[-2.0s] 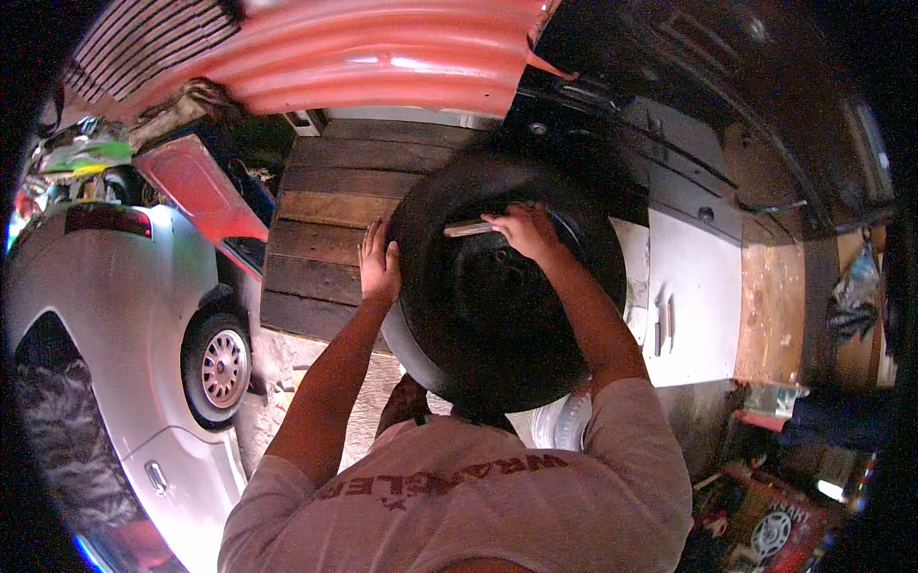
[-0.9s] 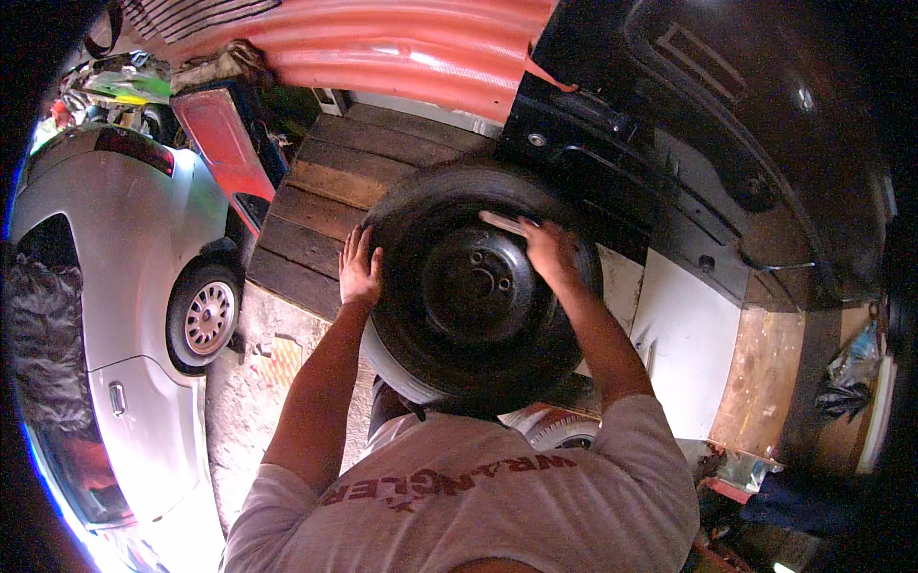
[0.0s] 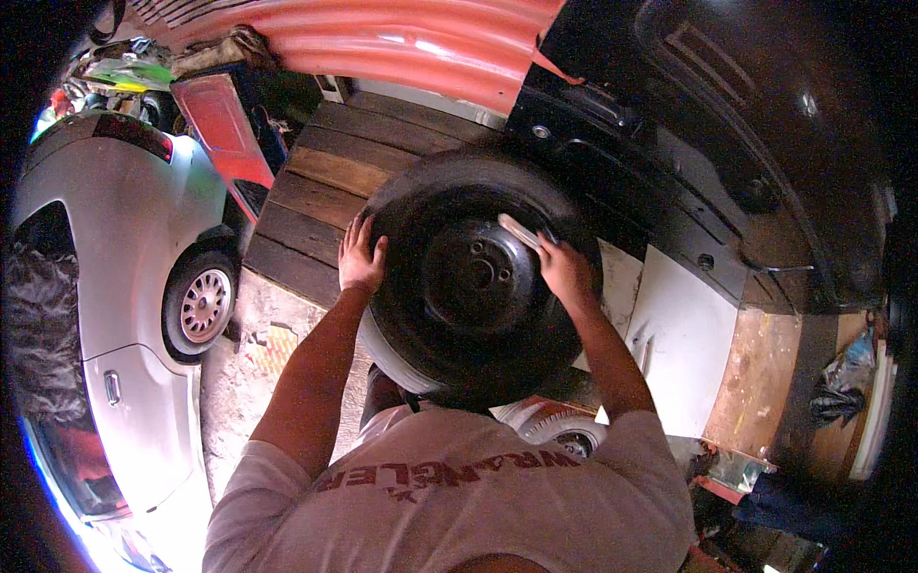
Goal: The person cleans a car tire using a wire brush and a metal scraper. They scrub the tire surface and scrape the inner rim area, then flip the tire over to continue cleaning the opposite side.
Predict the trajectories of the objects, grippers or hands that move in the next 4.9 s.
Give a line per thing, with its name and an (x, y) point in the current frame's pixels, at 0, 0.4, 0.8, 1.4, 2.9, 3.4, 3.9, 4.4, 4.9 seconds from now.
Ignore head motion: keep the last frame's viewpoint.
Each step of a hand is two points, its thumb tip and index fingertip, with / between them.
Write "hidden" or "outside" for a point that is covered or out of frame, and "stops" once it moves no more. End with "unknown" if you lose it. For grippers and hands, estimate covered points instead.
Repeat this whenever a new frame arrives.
wooden wire brush: (522, 233) (536, 255) (516, 229) (455, 214) (541, 240) (533, 275) (499, 307) (541, 268) (522, 233)
right hand: (540, 250)/(540, 234) (547, 273)/(550, 254) (528, 250)/(533, 235) (480, 219)/(470, 203) (541, 273)/(547, 247) (536, 305)/(540, 278) (522, 325)/(521, 299) (541, 298)/(548, 273) (526, 267)/(534, 239)

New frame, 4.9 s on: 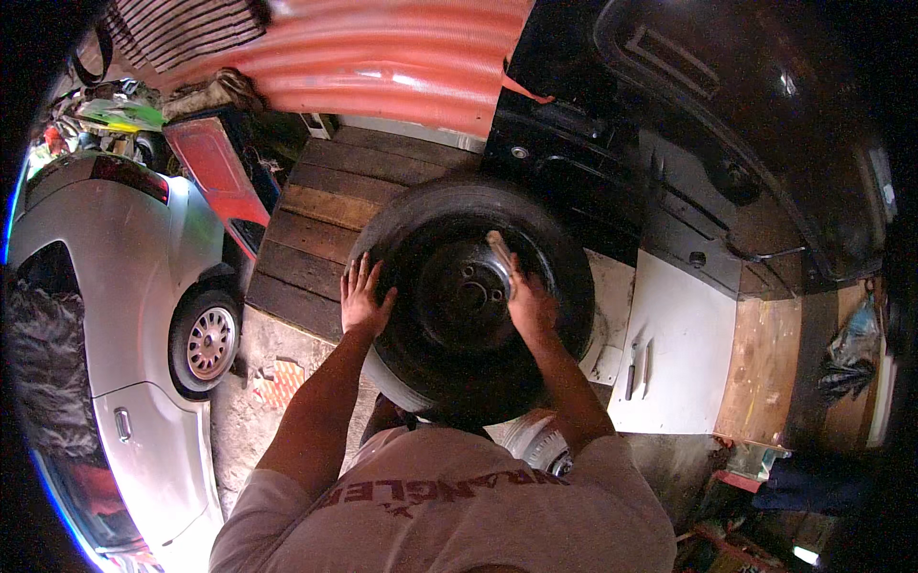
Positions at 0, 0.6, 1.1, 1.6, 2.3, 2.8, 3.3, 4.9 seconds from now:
wooden wire brush: (502, 254) (507, 245) (503, 242) (539, 279) (531, 286) (520, 298) (500, 311) (505, 250)
right hand: (510, 286)/(514, 258) (510, 273)/(517, 244) (510, 265)/(514, 241) (542, 294)/(548, 271) (534, 310)/(546, 285) (520, 322)/(532, 296) (503, 330)/(515, 306) (501, 269)/(508, 243)

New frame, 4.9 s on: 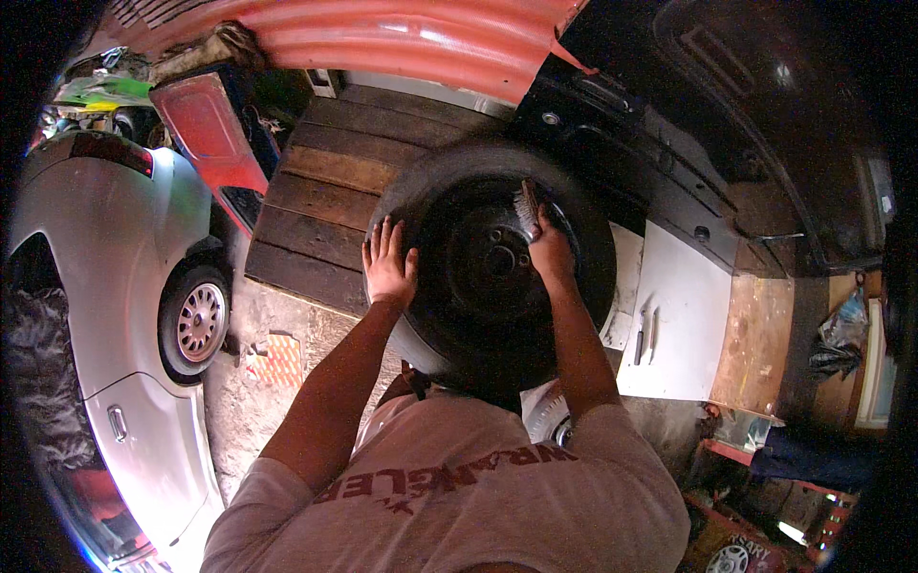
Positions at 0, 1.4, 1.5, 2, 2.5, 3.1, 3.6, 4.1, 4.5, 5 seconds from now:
wooden wire brush: (529, 209) (488, 217) (467, 251) (534, 297) (545, 279) (559, 277) (565, 280) (565, 294) (627, 308) (645, 331)
left hand: (414, 247)/(397, 218) (397, 252)/(381, 215) (395, 252)/(379, 215) (394, 249)/(383, 213) (393, 246)/(382, 212) (402, 242)/(392, 207) (405, 238)/(397, 206) (433, 242)/(419, 212) (558, 273)/(553, 241) (622, 309)/(624, 288)
right hand: (526, 228)/(532, 203) (494, 245)/(492, 217) (485, 271)/(481, 241) (546, 316)/(544, 293) (547, 305)/(549, 278) (557, 302)/(563, 276) (563, 301)/(567, 281) (565, 308)/(574, 291) (622, 329)/(627, 317) (634, 351)/(645, 338)

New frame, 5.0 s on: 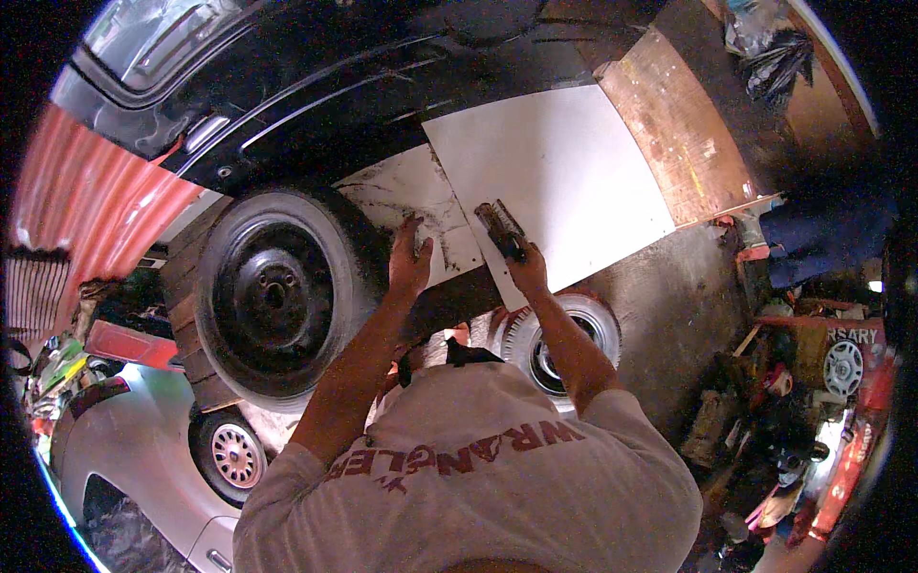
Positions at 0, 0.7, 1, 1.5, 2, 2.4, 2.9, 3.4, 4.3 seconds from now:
small black-handled metal scraper brush: (492, 242) (491, 244) (489, 245) (448, 213) (318, 242) (315, 267) (301, 262) (306, 268) (293, 273)
left hand: (428, 241)/(418, 219) (435, 250)/(424, 232) (432, 251)/(421, 232) (340, 267)/(322, 247) (245, 319)/(225, 309) (238, 319)/(211, 308) (232, 321)/(209, 309) stops
right hand: (511, 257)/(515, 235) (507, 262)/(509, 242) (503, 268)/(506, 251) (457, 233)/(454, 220) (330, 261)/(331, 237) (318, 282)/(316, 265) (300, 278)/(296, 262) (304, 282)/(303, 266) (295, 295)/(291, 279)

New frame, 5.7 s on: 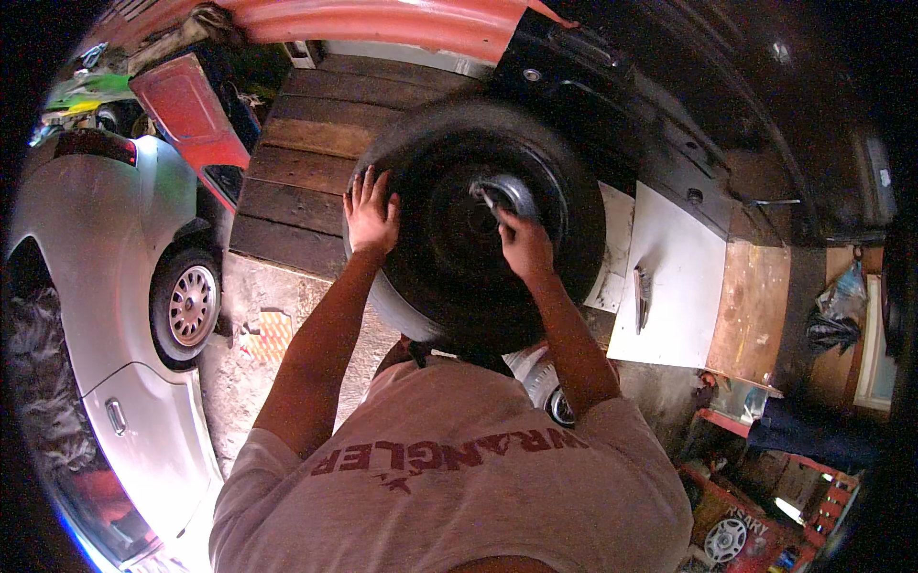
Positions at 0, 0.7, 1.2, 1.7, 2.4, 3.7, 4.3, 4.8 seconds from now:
small black-handled metal scraper brush: (492, 209) (469, 232) (476, 252) (481, 237) (483, 226) (524, 215) (530, 236) (524, 234)
right hand: (497, 233)/(492, 214) (479, 253)/(473, 233) (485, 267)/(477, 247) (488, 258)/(484, 241) (491, 245)/(488, 228) (528, 228)/(528, 214) (536, 257)/(533, 237) (531, 254)/(526, 234)

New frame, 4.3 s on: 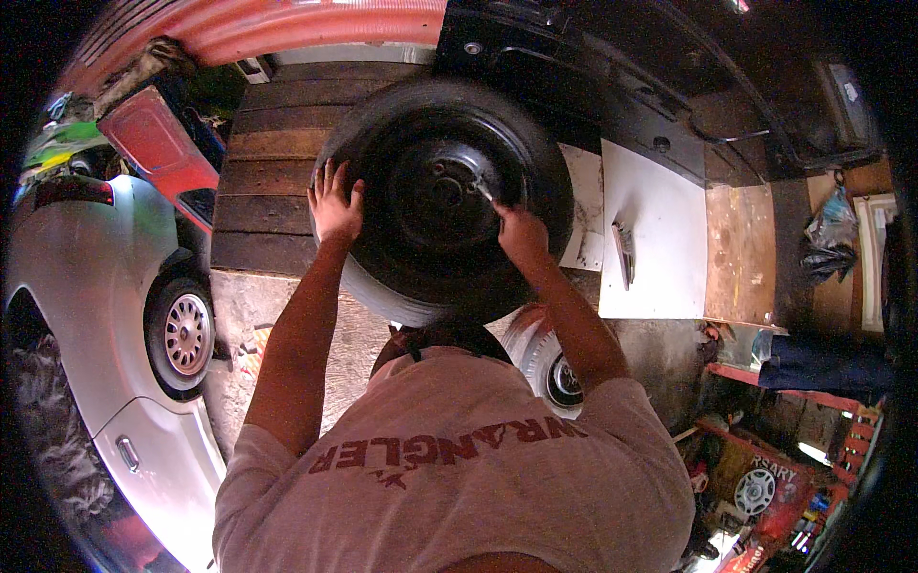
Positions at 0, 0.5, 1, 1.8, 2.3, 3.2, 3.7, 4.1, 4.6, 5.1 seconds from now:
small black-handled metal scraper brush: (493, 203) (486, 202) (486, 204) (476, 231) (460, 236) (462, 239) (439, 224) (435, 225) (446, 195) (447, 226)
left hand: (361, 182)/(342, 161) (370, 214)/(350, 190) stops
right hand: (503, 223)/(497, 203) (496, 220)/(489, 202) (495, 216)/(497, 213) (483, 239)/(479, 227) (467, 242)/(465, 230) (472, 249)/(465, 236) (450, 238)/(444, 222) (448, 241)/(441, 227) (452, 206)/(449, 189) (458, 236)/(447, 218)

